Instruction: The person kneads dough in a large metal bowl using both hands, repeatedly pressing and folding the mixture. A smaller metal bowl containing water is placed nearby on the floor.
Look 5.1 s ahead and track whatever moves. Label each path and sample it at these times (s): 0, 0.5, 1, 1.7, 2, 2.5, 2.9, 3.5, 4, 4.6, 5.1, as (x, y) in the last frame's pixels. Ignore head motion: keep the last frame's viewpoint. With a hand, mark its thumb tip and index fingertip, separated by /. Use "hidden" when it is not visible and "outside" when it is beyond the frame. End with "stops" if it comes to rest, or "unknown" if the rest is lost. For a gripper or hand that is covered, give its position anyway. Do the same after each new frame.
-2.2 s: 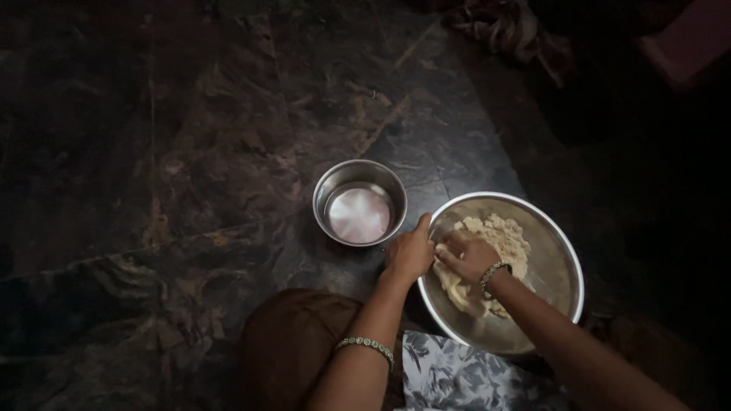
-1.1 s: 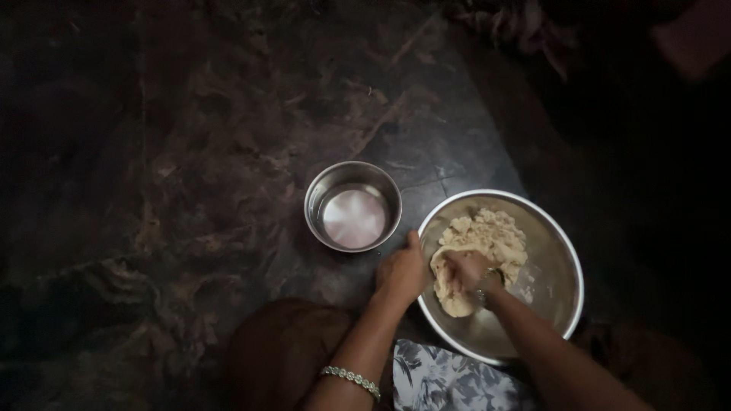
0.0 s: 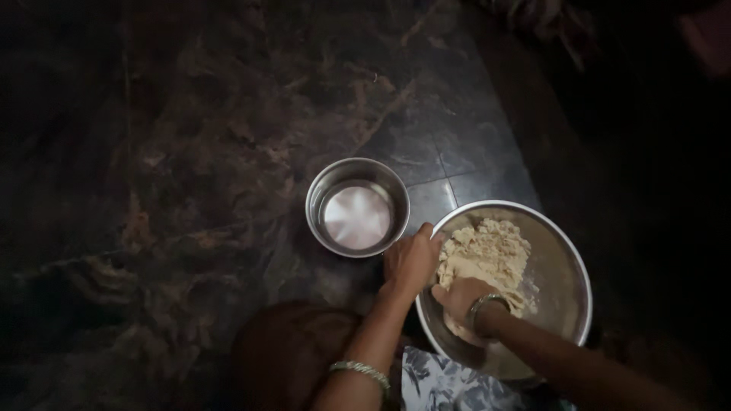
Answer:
left hand: (441, 237)/(430, 234) (431, 249)/(427, 236) (431, 250)/(426, 237) (431, 250)/(428, 237) (432, 250)/(424, 239) (431, 252)/(421, 238) (430, 255)/(423, 239) (433, 257)/(427, 242) (430, 258)/(427, 238) stops
right hand: (433, 284)/(455, 301) (449, 256)/(444, 277) (467, 241)/(471, 248) (443, 284)/(475, 334) (443, 258)/(458, 301) (477, 240)/(477, 249) (445, 258)/(461, 284) (438, 268)/(453, 298) (465, 265)/(465, 262) (486, 295)/(471, 279) (438, 289)/(466, 329)

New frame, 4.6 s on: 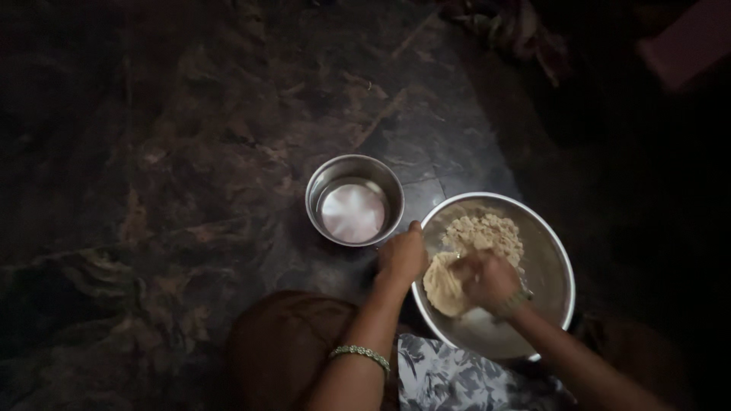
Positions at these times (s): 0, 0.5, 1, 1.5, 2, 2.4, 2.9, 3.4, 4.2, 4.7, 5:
lump of pale dough: (451, 284) (453, 293) (458, 285) (463, 295) (478, 320) (458, 289) (457, 276) (496, 308) (467, 275) (453, 296) (456, 301)
right hand: (473, 285)/(458, 271) (426, 282)/(455, 319) (449, 229)/(447, 244) (432, 253)/(445, 255) (461, 312)/(478, 339) (446, 253)/(458, 272) (436, 243)/(436, 239) (468, 288)/(470, 320) (508, 240)/(499, 242) (446, 276)/(459, 304) (431, 287)/(449, 334)

